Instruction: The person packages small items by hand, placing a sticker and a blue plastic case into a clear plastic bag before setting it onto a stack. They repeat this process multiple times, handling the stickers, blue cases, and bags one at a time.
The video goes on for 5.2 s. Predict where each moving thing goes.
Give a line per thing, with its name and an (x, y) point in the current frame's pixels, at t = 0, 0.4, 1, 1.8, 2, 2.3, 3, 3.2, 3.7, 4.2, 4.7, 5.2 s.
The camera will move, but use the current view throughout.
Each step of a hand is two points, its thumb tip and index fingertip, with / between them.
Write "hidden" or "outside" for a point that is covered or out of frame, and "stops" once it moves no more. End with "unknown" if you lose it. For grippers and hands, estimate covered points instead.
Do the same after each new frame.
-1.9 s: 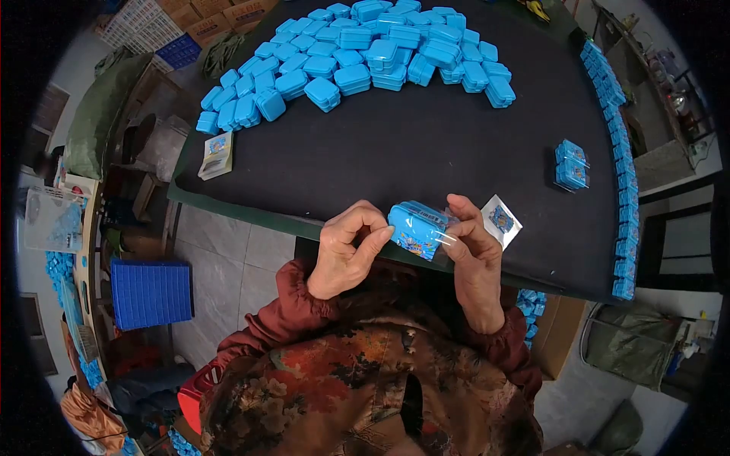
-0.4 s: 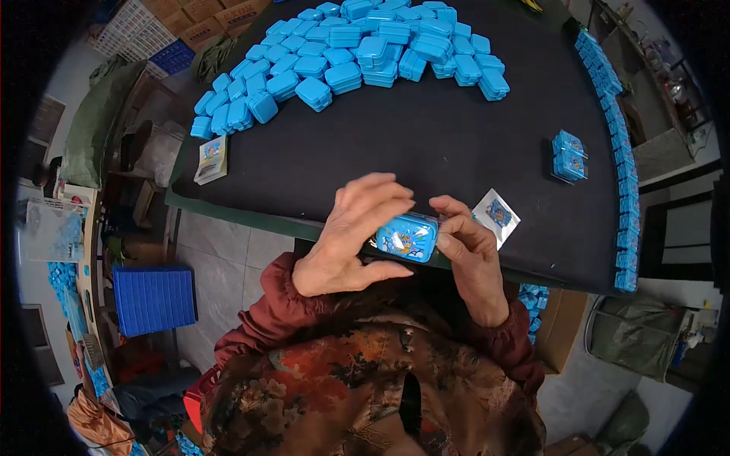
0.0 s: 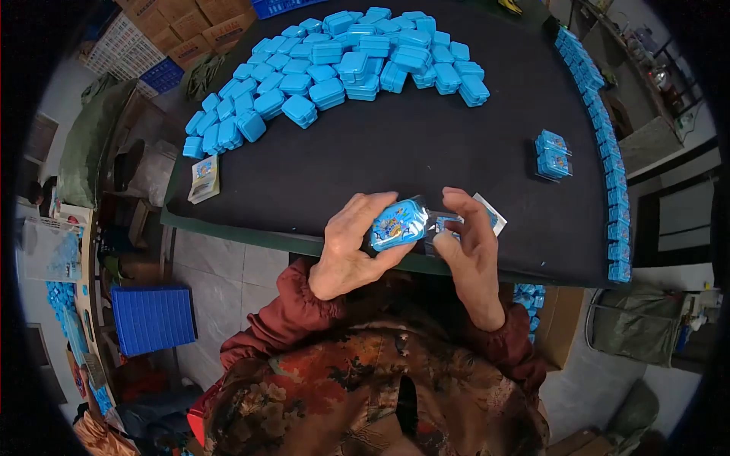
blue plastic case in clear printed sleeve: (397, 225) (459, 216) (484, 222) (458, 230) (476, 229) (557, 197) (554, 182) stops
clear sleeve with cartoon label: hidden hidden hidden hidden hidden (452, 233) (452, 233) (455, 230) (463, 218) (495, 204) (448, 216) (432, 214)
left hand: (410, 246)/(403, 198) (448, 232)/(454, 174) (476, 235)/(465, 172) (458, 209)/(471, 212) (468, 217)/(476, 211) (446, 217)/(447, 193) (398, 226)/(402, 208) (436, 221)/(441, 208) (449, 228)/(445, 226) (449, 221)/(451, 195) (436, 213)/(432, 226) (405, 208)/(408, 212)
right hand: (426, 243)/(438, 209) (445, 246)/(489, 183) (473, 246)/(510, 178) (450, 251)/(480, 196) (469, 249)/(492, 195) (545, 197)/(579, 182) (477, 251)/(485, 215) (476, 249)/(487, 217) (470, 230)/(480, 234) (511, 216)/(508, 220) (451, 222)/(453, 227) (444, 216)/(444, 218)

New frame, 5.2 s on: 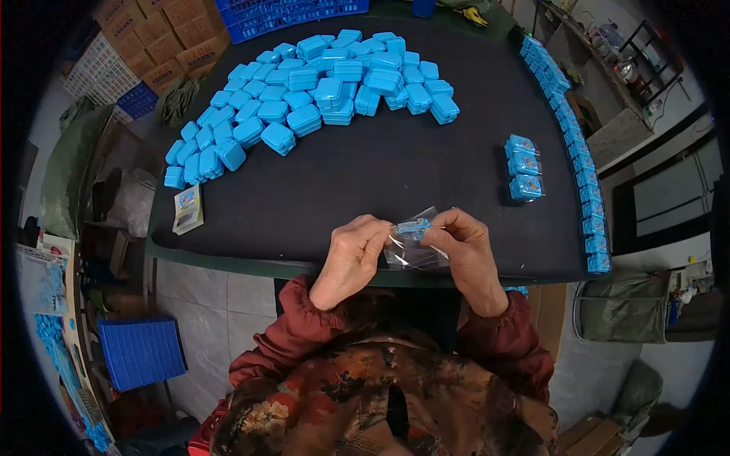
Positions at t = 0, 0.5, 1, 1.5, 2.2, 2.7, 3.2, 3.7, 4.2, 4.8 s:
blue plastic case: (278, 138) (278, 138) (278, 138) (278, 138) (277, 130) (338, 217) (348, 237) (354, 245) (359, 235) (370, 209)
clear sleeve with cartoon label: (413, 231) (406, 239) (400, 246) (395, 249) (414, 214) (392, 215) (396, 226) (393, 237) (389, 218) (373, 205)
left hand: (388, 229)/(391, 231) (376, 242)/(377, 247) (377, 239)/(375, 244) (366, 225)/(368, 224) (287, 137)/(269, 126) (343, 236)/(333, 198) (351, 255)/(349, 221) (358, 265)/(355, 228) (361, 256)/(362, 215) (367, 229)/(369, 187)
right hand: (426, 233)/(426, 235) (429, 233)/(426, 241) (432, 237)/(421, 239) (411, 265)/(406, 272) (444, 216)/(427, 214) (420, 215)/(408, 231) (422, 232)/(411, 246) (419, 247)/(407, 248) (410, 240)/(430, 198) (371, 234)/(383, 189)

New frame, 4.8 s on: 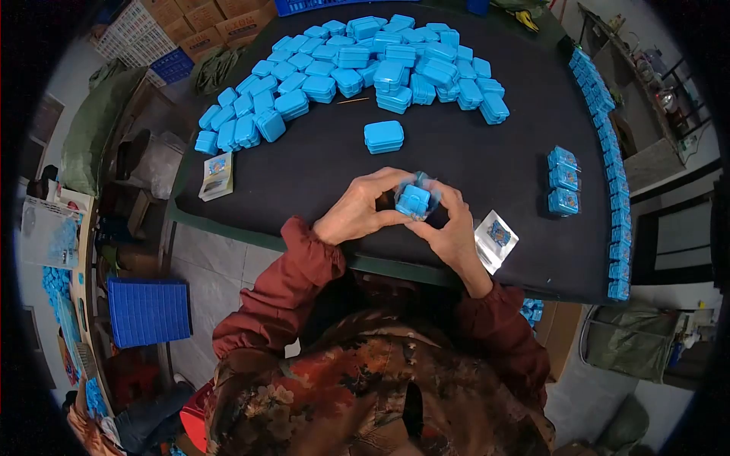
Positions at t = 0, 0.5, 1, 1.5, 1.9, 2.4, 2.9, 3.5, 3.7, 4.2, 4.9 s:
blue plastic case: (414, 201) (417, 208) (463, 240) (471, 237) (463, 244) (491, 243) (562, 221) stops
clear sleeve with cartoon label: (416, 196) (418, 205) (464, 236) (471, 235) (465, 241) (492, 240) (563, 220) stops
clear sleeve with cartoon label: (462, 240) (462, 240) (462, 240) (462, 240) (462, 240) (462, 240) (462, 240) (466, 239) (466, 242) (459, 240) (433, 242)
left hand: (409, 220)/(417, 178) (410, 230)/(412, 202) (448, 233)/(457, 240) (434, 239)/(435, 218) (426, 252)/(430, 247) (436, 260)/(439, 254) (424, 241)/(424, 229) (451, 232)/(455, 215) (448, 234)/(448, 229) (433, 220)/(436, 224) (413, 243)/(407, 258)
right hand: (410, 226)/(427, 182) (417, 236)/(451, 177) (452, 261)/(491, 205) (453, 260)/(507, 209) (446, 267)/(496, 218) (472, 264)/(526, 227) (546, 220)/(583, 219) (479, 251)/(491, 229) (479, 251)/(491, 229) (461, 238)/(466, 246) (451, 232)/(444, 235)

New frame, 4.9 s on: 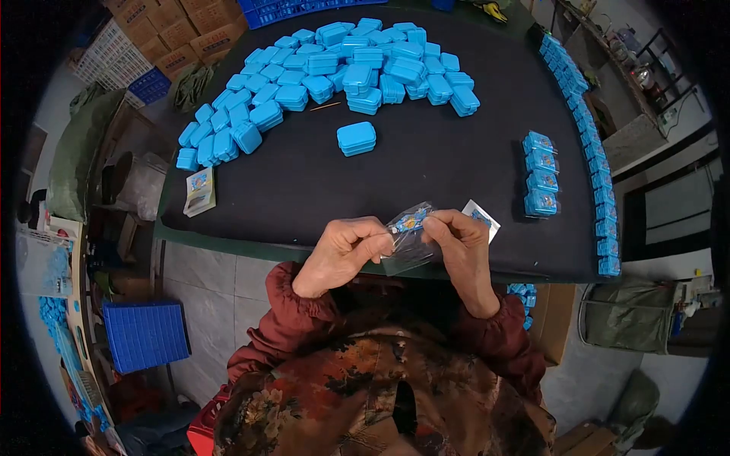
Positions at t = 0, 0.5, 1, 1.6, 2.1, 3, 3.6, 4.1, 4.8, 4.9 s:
blue plastic case: (356, 138) (356, 138) (356, 138) (356, 138) (377, 172) (388, 224) (403, 209) (384, 201) stops
clear sleeve with cartoon label: (409, 234) (414, 238) (401, 247) (410, 211) (426, 199) (425, 215) (415, 180) (390, 166) (395, 194) (392, 197)
left hand: (390, 237)/(386, 252) (389, 240)/(380, 249) (387, 242)/(388, 232) (367, 194)/(368, 158) (372, 190)/(374, 150) (387, 244)/(395, 203) (398, 234)/(394, 184) (364, 214)/(389, 186) (384, 224)/(385, 187) (383, 224)/(381, 190)
right hand: (427, 223)/(421, 227) (439, 226)/(437, 225) (427, 237)/(427, 235) (440, 226)/(424, 227) (452, 204)/(441, 207) (454, 225)/(439, 231) (428, 234)/(444, 180) (382, 243)/(405, 196) (392, 219)/(408, 169) (387, 224)/(402, 176)

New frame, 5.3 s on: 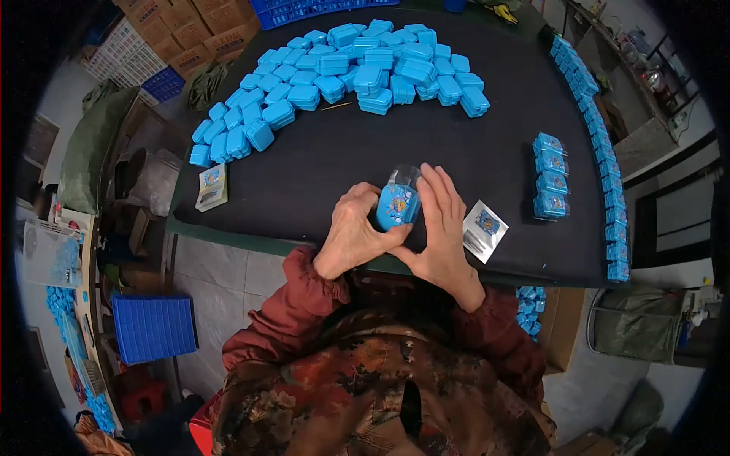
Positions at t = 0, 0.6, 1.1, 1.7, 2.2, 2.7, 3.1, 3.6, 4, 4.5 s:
blue plastic case in clear printed sleeve: (551, 182) (551, 182) (551, 182) (551, 182) (551, 182) (551, 182) (551, 182) (551, 182) (555, 181) (552, 147)
blue plastic case: (551, 205) (551, 205) (551, 205) (551, 205) (551, 205) (551, 205) (551, 205) (551, 205) (552, 200) (554, 164)
blue plastic case: (397, 207) (413, 230) (418, 231) (424, 234) (425, 232) (461, 234) (549, 233) (551, 225) (548, 221) (554, 180)
clear sleeve with cartoon label: (554, 205) (554, 205) (554, 205) (554, 205) (554, 205) (554, 205) (554, 205) (554, 205) (555, 200) (557, 163)
clear sleeve with cartoon label: (399, 197) (417, 217) (420, 223) (424, 229) (425, 227) (460, 231) (551, 233) (551, 225) (548, 221) (555, 181)
blue plastic case in clear printed sleeve: (549, 145) (549, 145) (549, 145) (549, 145) (549, 145) (549, 145) (549, 145) (549, 145) (556, 145) (550, 116)
blue plastic case in clear printed sleeve: (551, 163) (551, 163) (551, 163) (551, 163) (551, 163) (551, 163) (551, 163) (551, 163) (559, 164) (551, 131)
left hand: (402, 226)/(384, 209) (417, 216)/(423, 216) (405, 222)/(422, 228) (397, 214)/(426, 224) (420, 226)/(426, 211) (452, 231)/(458, 217) (471, 247)/(472, 221) (480, 225)/(511, 192) (563, 168)/(564, 145) (549, 143)/(550, 120)
right hand: (396, 238)/(418, 180) (408, 252)/(431, 195) (409, 254)/(438, 198) (417, 253)/(450, 206) (420, 252)/(447, 209) (450, 255)/(481, 208) (536, 237)/(573, 225) (538, 231)/(578, 213) (539, 230)/(579, 210) (544, 189)/(581, 169)

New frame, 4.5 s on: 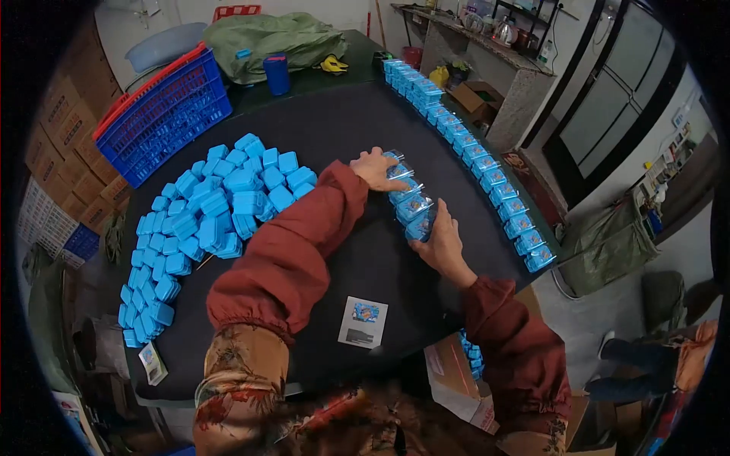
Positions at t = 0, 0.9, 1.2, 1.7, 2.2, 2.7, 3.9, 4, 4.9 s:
blue plastic case in clear printed sleeve: (406, 193) (401, 187) (401, 188) (401, 191) (398, 187) (443, 132) (457, 116) stops
blue plastic case: (414, 209) (409, 203) (407, 201) (406, 208) (406, 206) (448, 146) (469, 122) stops
blue plastic case: (420, 226) (417, 217) (412, 215) (407, 220) (407, 221) (452, 166) (475, 141) stops
clear sleeve with cartoon label: (416, 206) (411, 202) (408, 200) (406, 207) (406, 206) (448, 146) (470, 122) stops
clear sleeve with cartoon label: (422, 225) (418, 218) (413, 215) (406, 221) (406, 222) (451, 168) (475, 143) stops
blue plastic case in clear printed sleeve: (392, 161) (389, 174) (389, 176) (387, 173) (386, 161) (433, 111) (435, 96) stops
blue plastic case in clear printed sleeve: (399, 176) (394, 179) (394, 181) (394, 180) (394, 174) (439, 120) (449, 105) stops
left hand: (400, 192)/(395, 164) (374, 185)/(405, 173) (378, 181)/(404, 170) (368, 178)/(404, 169) (378, 177)/(403, 170) (425, 125)/(449, 121) (438, 105)/(440, 79) (442, 131)/(440, 120) (435, 103)/(425, 108)
right hand: (411, 243)/(441, 199) (403, 224)/(431, 186) (400, 223)/(424, 190) (398, 220)/(424, 188) (398, 213)/(423, 191) (444, 156)/(468, 137) (490, 116)/(502, 123) (491, 119)/(497, 127) (487, 98)/(492, 107)

